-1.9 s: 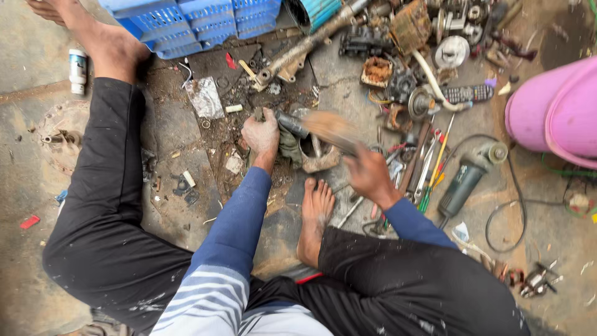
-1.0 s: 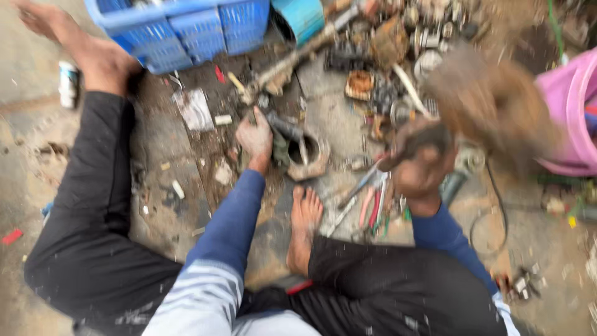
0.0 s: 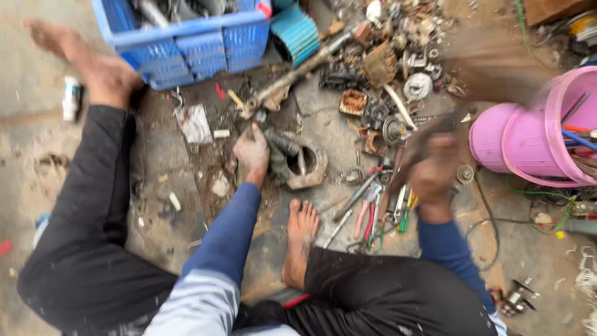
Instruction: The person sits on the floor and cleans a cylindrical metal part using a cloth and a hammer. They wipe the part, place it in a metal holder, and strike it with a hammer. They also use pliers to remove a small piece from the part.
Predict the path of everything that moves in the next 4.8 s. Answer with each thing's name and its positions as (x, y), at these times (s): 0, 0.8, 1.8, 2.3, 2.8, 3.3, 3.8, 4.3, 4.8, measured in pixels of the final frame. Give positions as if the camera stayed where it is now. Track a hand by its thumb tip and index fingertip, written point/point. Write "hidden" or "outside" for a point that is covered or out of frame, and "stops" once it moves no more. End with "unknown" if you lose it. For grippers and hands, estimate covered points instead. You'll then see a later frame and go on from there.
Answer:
hammer with metal handle: (462, 103) (356, 150) (517, 122) (501, 103) (437, 72) (394, 78) (314, 140) (345, 170) (338, 177)
olive green cloth: (277, 162) (277, 156) (276, 158) (276, 152) (279, 155) (276, 154) (273, 136) (259, 153) (227, 199)
grey cylindrical metal part: (282, 142) (281, 136) (281, 135) (280, 130) (282, 134) (281, 130) (274, 117) (255, 112) (207, 134)
left hand: (255, 124)/(255, 131) (255, 127)/(250, 139) (253, 114)/(247, 123) (253, 115)/(251, 125) (254, 116)/(252, 127) (256, 113)/(251, 123) (245, 107)/(244, 122) (219, 97)/(234, 100) (100, 93)/(161, 95)
right hand: (413, 146)/(430, 127) (331, 168)/(336, 161) (456, 150)/(438, 135) (454, 129)/(453, 117) (412, 138)/(410, 130) (392, 139)/(391, 130) (333, 171)/(340, 158) (321, 189)/(327, 188) (317, 195)/(326, 195)

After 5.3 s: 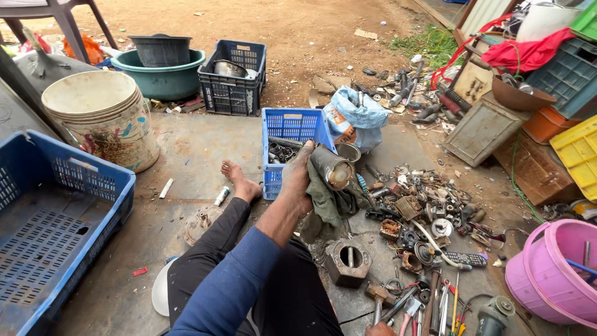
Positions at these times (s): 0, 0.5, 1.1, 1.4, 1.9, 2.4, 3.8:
hammer with metal handle: (378, 306) (373, 300) (391, 307) (409, 306) (401, 315) stops
olive green cloth: (331, 201) (333, 204) (333, 225) (329, 225) (335, 218) (346, 217) (338, 229)
grey cylindrical metal part: (331, 166) (326, 174) (334, 189) (337, 192) (340, 176) (354, 173) (342, 192)
green-handled pliers: outside outside outside outside outside outside (377, 246)
left hand: (309, 143)/(321, 149) (309, 160)/(320, 163) (307, 177)/(327, 183) (324, 179)/(332, 178) (315, 178)/(333, 180) (328, 179)/(346, 180) (317, 195)/(318, 190)
right hand: (365, 312)/(376, 321) (363, 316)/(375, 328) (366, 327)/(379, 332) (366, 332)/(384, 329) (442, 327)/(449, 326) (417, 330)/outside (355, 250)/(353, 241)

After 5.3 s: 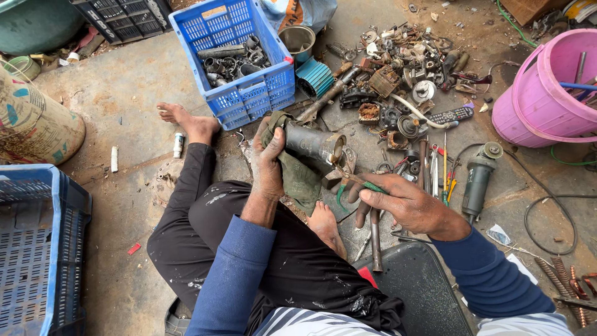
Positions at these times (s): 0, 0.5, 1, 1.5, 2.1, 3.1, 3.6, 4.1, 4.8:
olive green cloth: (297, 173) (301, 180) (309, 184) (316, 186) (314, 192) (317, 188) (340, 192) (335, 180) (330, 178)
grey cylindrical metal part: (312, 144) (324, 150) (329, 155) (331, 159) (327, 159) (327, 161) (329, 148) (328, 146) (343, 155)
green-handled pliers: (353, 183) (362, 188) (361, 192) (368, 194) (361, 203) (369, 189) (355, 176) (370, 178) (421, 143)
left hand: (279, 129)/(284, 118) (298, 132)/(299, 123) (320, 153)/(309, 127) (318, 161)/(314, 131) (325, 164)/(317, 139) (328, 173)/(315, 141) (319, 157)/(311, 137) (322, 160)/(310, 136) (340, 174)/(325, 141)
right hand: (363, 194)/(347, 195) (368, 197)/(360, 186) (375, 196)/(354, 188) (381, 197)/(362, 187) (373, 196)/(360, 207) (372, 188)/(374, 191) (371, 172)/(360, 185) (386, 176)/(377, 180) (383, 159)/(400, 155)

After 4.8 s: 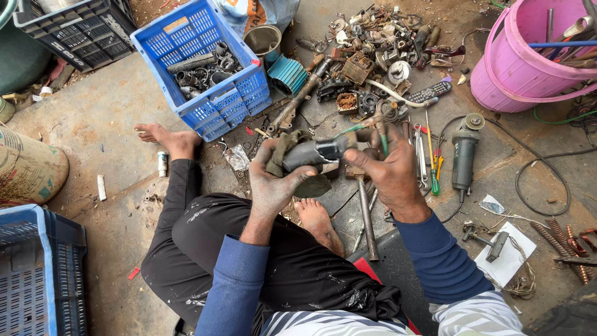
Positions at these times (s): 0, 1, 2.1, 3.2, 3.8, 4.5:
olive green cloth: (303, 177) (295, 173) (309, 186) (312, 180) (292, 159) (293, 155)
grey cylindrical metal part: (312, 152) (267, 138) (285, 140) (306, 146) (311, 152) (318, 156)
green-handled pliers: (381, 131) (372, 138) (380, 143) hidden (403, 185) (403, 185)
short dark broken metal sleeve: hidden (346, 138) (311, 155) (322, 161) (333, 158) (338, 153)
left hand: (311, 172)/(293, 141) (252, 144)/(260, 136) (289, 154)/(281, 137) (318, 169)/(294, 137) (322, 175)/(300, 143) (323, 171)/(298, 145)
right hand: (350, 151)/(366, 144) (340, 157)/(369, 138) (405, 144)/(389, 157) (364, 158)/(359, 153) (322, 179)/(339, 148) (324, 176)/(340, 150)

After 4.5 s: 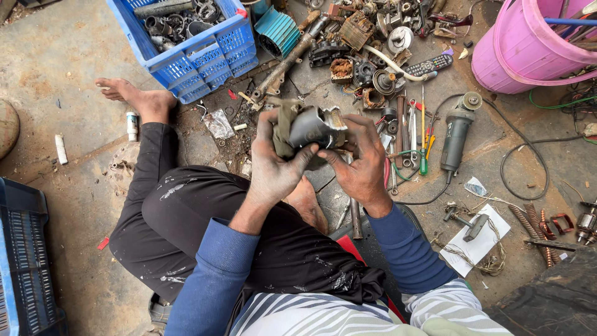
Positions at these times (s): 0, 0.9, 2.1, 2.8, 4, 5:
olive green cloth: (285, 126) (276, 132) (316, 139) (318, 130) (302, 163) (304, 165)
grey cylindrical metal part: (312, 129) (295, 124) (316, 178) (332, 174) (349, 154) (332, 149)
short dark broken metal sleeve: (336, 126) (325, 122) (357, 167) hidden hidden hidden
left hand: (317, 146)/(291, 115) (312, 144)/(284, 115) (294, 189)/(307, 142) (310, 186)/(316, 142) (290, 132)/(304, 122) (299, 142)/(306, 126)
right hand: (318, 152)/(337, 122) (322, 143)/(333, 123) (359, 172)/(361, 154) (337, 203)/(357, 152) (337, 174)/(372, 145) (325, 170)/(349, 134)

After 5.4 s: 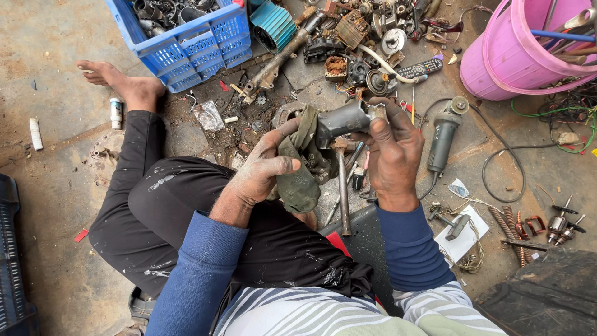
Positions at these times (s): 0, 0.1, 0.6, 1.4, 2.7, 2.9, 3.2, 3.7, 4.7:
olive green cloth: (300, 166) (302, 166) (299, 146) (269, 142) (370, 132) (384, 135) (371, 134) (358, 135) (281, 131)
grey cylindrical metal part: (345, 121) (347, 120) (356, 107) (417, 135) (464, 229) (462, 228) (466, 227) (474, 226) (481, 207)
left hand: (294, 166)/(311, 122) (290, 163)/(310, 120) (258, 129)/(286, 100) (228, 124)/(246, 109) (336, 124)/(357, 101) (350, 124)/(372, 102) (343, 118)/(363, 83) (329, 123)/(349, 87) (256, 107)/(256, 80)
right hand: (378, 122)/(374, 102) (384, 117)/(376, 102) (396, 110)/(377, 103) (434, 131)/(437, 127) (480, 230)/(482, 228) (454, 239)/(476, 230) (458, 241)/(476, 236) (468, 231)/(474, 236) (496, 214)/(497, 216)

